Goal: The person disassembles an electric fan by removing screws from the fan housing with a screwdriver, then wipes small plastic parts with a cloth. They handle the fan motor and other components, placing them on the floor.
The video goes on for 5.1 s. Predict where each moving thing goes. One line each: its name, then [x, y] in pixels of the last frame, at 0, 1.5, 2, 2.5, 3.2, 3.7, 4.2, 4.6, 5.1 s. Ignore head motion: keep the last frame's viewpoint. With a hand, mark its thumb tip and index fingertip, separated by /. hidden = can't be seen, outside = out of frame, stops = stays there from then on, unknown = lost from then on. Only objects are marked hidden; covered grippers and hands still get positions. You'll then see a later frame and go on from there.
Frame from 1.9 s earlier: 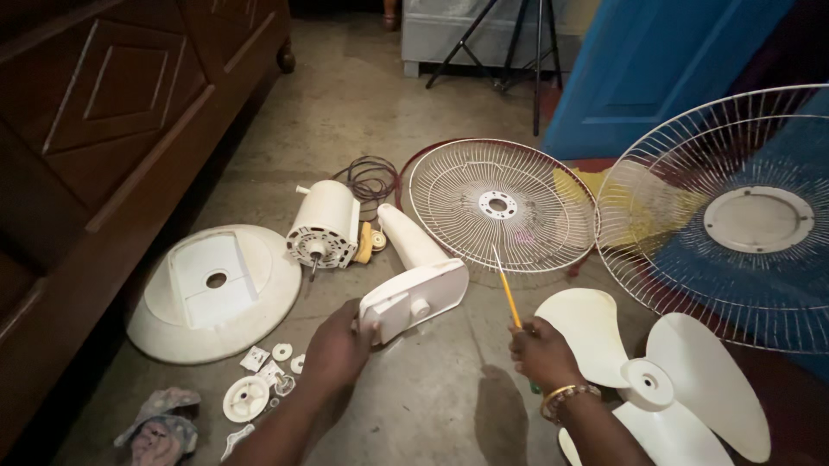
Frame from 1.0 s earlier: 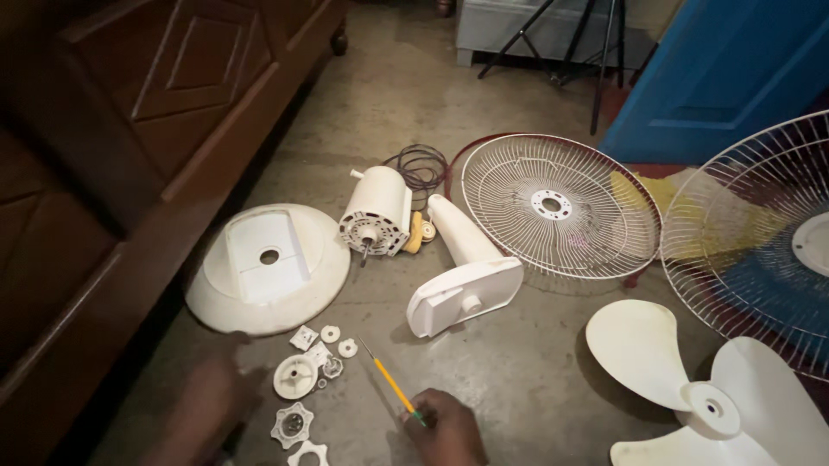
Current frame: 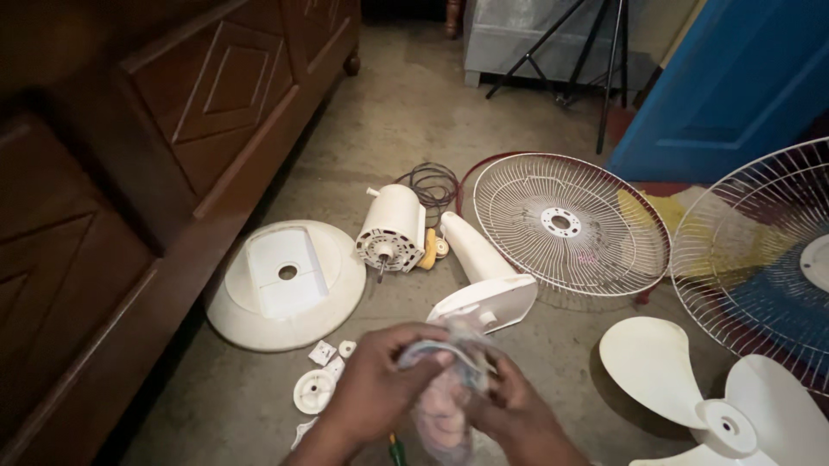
floral cloth: [447, 395] [534, 367] [538, 370] [497, 333] [550, 338] [534, 355] [503, 320] [521, 337] [527, 332]
small white round gear: [347, 348] [347, 348] [347, 348] [347, 348] [347, 348] [395, 335] [461, 317] [467, 317] [490, 333]
left hand: [445, 358]/[446, 342] [265, 303]/[210, 314] [256, 303]/[208, 314] [506, 375]/[499, 322] [350, 325]/[356, 315] [346, 340]/[352, 326] [457, 317]/[454, 312] [458, 323]/[455, 308] [486, 343]/[481, 322]
right hand: [468, 396]/[467, 353] [531, 338]/[525, 337] [535, 341]/[523, 341] [516, 332]/[493, 325] [585, 314]/[571, 312] [540, 327]/[522, 329] [541, 323]/[491, 303] [514, 346]/[516, 319] [507, 369]/[505, 336]

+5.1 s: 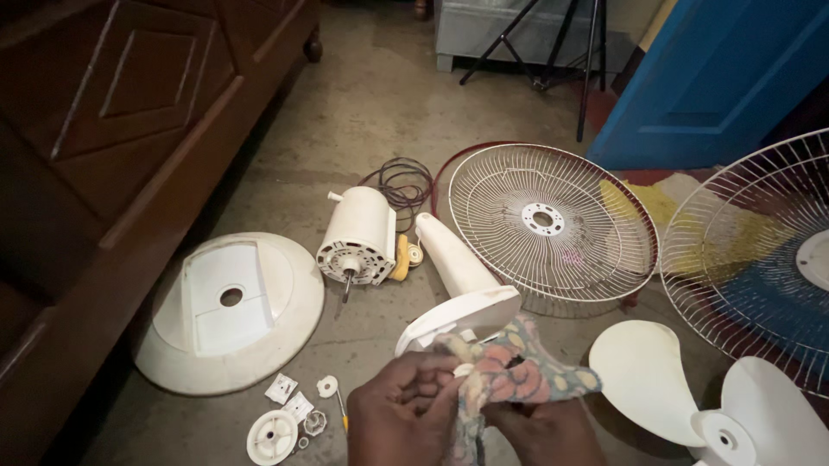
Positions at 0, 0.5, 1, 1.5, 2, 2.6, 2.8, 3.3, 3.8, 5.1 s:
floral cloth: [505, 375] [506, 380] [521, 383] [502, 374] [500, 390] [502, 377] [530, 402] [533, 393] [534, 392] [495, 415]
small white round gear: [464, 371] [464, 374] [464, 376] [464, 379] [448, 367] [431, 355] [423, 421] [438, 456] stops
small white notched gear: [328, 386] [328, 386] [328, 386] [328, 386] [328, 386] [328, 386] [328, 386] hidden hidden [457, 380]
left hand: [459, 384]/[453, 358] [470, 399]/[473, 374] [463, 398]/[458, 369] [452, 386]/[452, 357] [461, 391]/[474, 372] [421, 360]/[418, 350] [411, 417]/[409, 415] [356, 373]/[354, 355] [330, 361]/[328, 361] [451, 390]/[443, 364]
right hand: [484, 408]/[482, 368] [496, 394]/[496, 363] [494, 379]/[488, 352] [540, 362]/[528, 342] [484, 384]/[471, 379] [518, 373]/[518, 347] [536, 369]/[532, 351] [554, 357]/[536, 354] [556, 355]/[532, 335] [553, 379]/[499, 355]

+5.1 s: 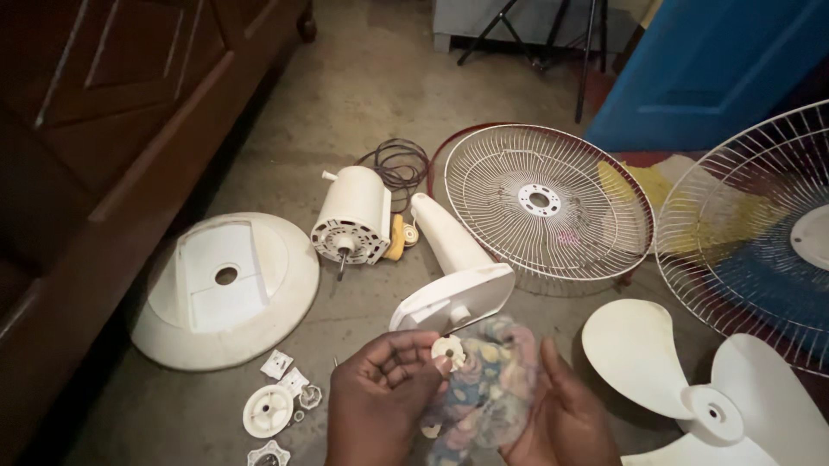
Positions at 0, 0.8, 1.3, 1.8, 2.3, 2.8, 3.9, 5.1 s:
small white notched gear: [448, 352] [462, 369] [458, 368] [456, 367] [455, 356] [458, 361] [454, 377] hidden
left hand: [442, 364]/[435, 339] [458, 381]/[459, 354] [454, 387]/[458, 355] [458, 382]/[456, 342] [446, 366]/[444, 346] [456, 374]/[453, 364] [457, 389]/[451, 362] [457, 385]/[461, 366]
right hand: [545, 352]/[491, 329] [484, 368]/[472, 349] [486, 385]/[471, 361] [473, 390]/[460, 359] [479, 385]/[464, 355] [470, 387]/[464, 359] [476, 396]/[464, 364] [481, 387]/[477, 363]

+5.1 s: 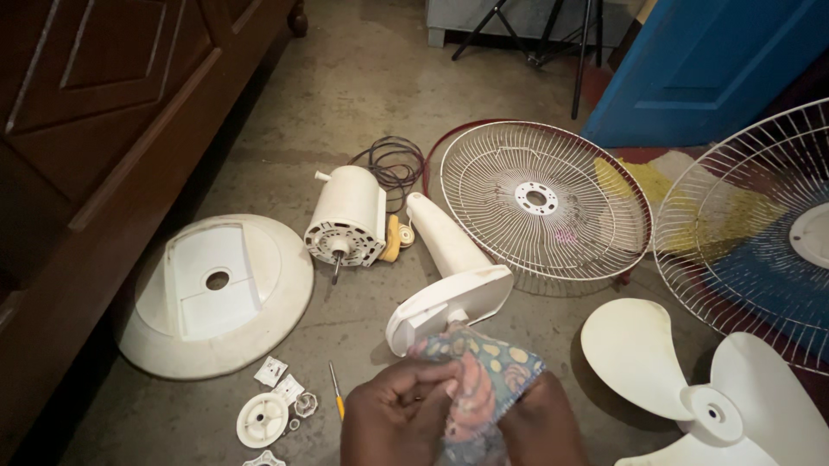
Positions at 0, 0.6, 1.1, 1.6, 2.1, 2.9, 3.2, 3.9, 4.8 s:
floral cloth: [482, 386] [491, 380] [480, 402] [480, 399] [488, 397] [540, 387] [556, 384] [534, 387] [477, 411]
small white notched gear: hidden [449, 366] [453, 375] [455, 382] [457, 388] [412, 452] stops
white gear with metal shaft: [304, 405] [304, 405] [304, 405] [304, 405] [304, 405] [304, 405] [304, 405] [302, 402] [472, 396]
left hand: [452, 389]/[455, 370] [439, 377]/[436, 346] [452, 385]/[454, 355] [456, 386]/[457, 364] [442, 384]/[441, 376] [401, 429]/[402, 427] [408, 438]/[400, 427] [304, 396]/[299, 383] [449, 392]/[449, 374]
right hand: [476, 390]/[472, 365] [496, 383]/[490, 342] [470, 391]/[458, 371] [466, 389]/[456, 366] [492, 369]/[485, 363] [574, 334]/[554, 311] [582, 337]/[560, 318] [561, 331]/[534, 319] [502, 366]/[479, 350]

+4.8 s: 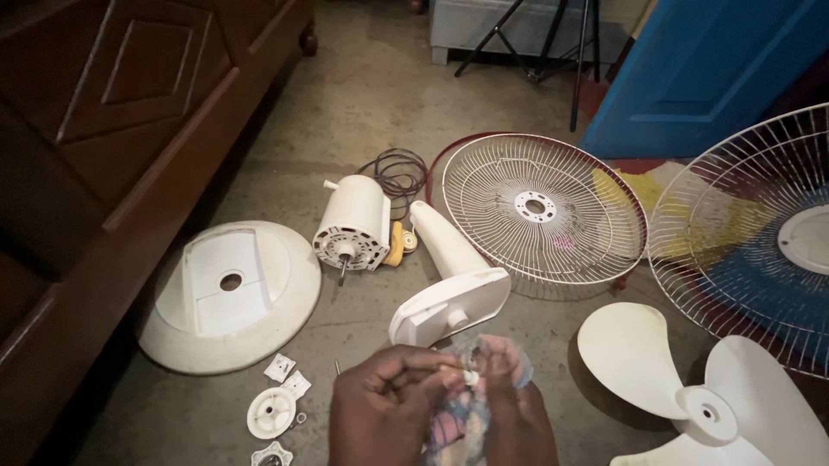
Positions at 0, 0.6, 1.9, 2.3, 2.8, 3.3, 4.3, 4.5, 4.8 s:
floral cloth: [477, 401] [492, 382] [483, 377] [493, 380] [501, 391] [482, 387] [369, 452] stops
small white round gear: [427, 422] [427, 422] hidden hidden hidden hidden hidden hidden [354, 382]
small white notched gear: [413, 438] [413, 438] [413, 438] [413, 438] [413, 438] [413, 438] [413, 438] [384, 419] [341, 390]
white gear with metal shaft: [469, 377] [438, 359] [454, 372] [449, 371] [430, 365] [383, 357] [331, 331] [327, 330] [320, 328]
left hand: [449, 377]/[449, 362] [415, 351]/[414, 348] [457, 371]/[450, 358] [469, 395]/[457, 353] [443, 384]/[439, 343] [400, 363]/[389, 345] [347, 329]/[337, 327] [341, 328]/[331, 327] [334, 326]/[325, 327]
right hand: [500, 358]/[479, 345] [493, 350]/[494, 347] [458, 384]/[464, 358] [477, 373]/[482, 361] [519, 345]/[515, 330] [519, 345]/[504, 331] [416, 464]/[406, 420] [386, 432]/[383, 408] [358, 394]/[354, 368]

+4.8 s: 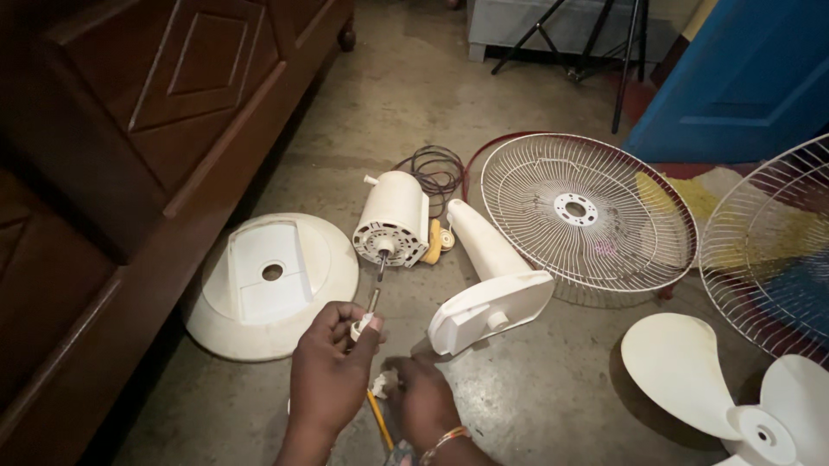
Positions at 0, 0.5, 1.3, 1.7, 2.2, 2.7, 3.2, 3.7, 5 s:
small white round gear: [390, 379] [383, 379] [383, 379] [383, 379] [383, 379] [383, 379] [400, 375] [470, 378] [492, 357]
small white notched gear: [380, 387] [372, 389] [372, 389] [372, 389] hidden hidden hidden [456, 383] hidden
white gear with metal shaft: [364, 325] [470, 381] [398, 389] [358, 350] stops
left hand: [377, 323]/[367, 324] [465, 385]/[461, 366] [395, 394]/[391, 385] [355, 349]/[355, 345] [381, 392]/[371, 361] [380, 387]/[382, 377] [399, 390]/[393, 361] [465, 398]/[466, 366] [442, 353]/[439, 346]
right hand: [393, 392]/[389, 366] [473, 424]/[482, 372] [446, 443]/[449, 416] [443, 445]/[450, 421] [463, 421]/[460, 394] [449, 426]/[452, 403] [450, 419]/[454, 402] [471, 386]/[455, 367] [502, 362]/[494, 357]

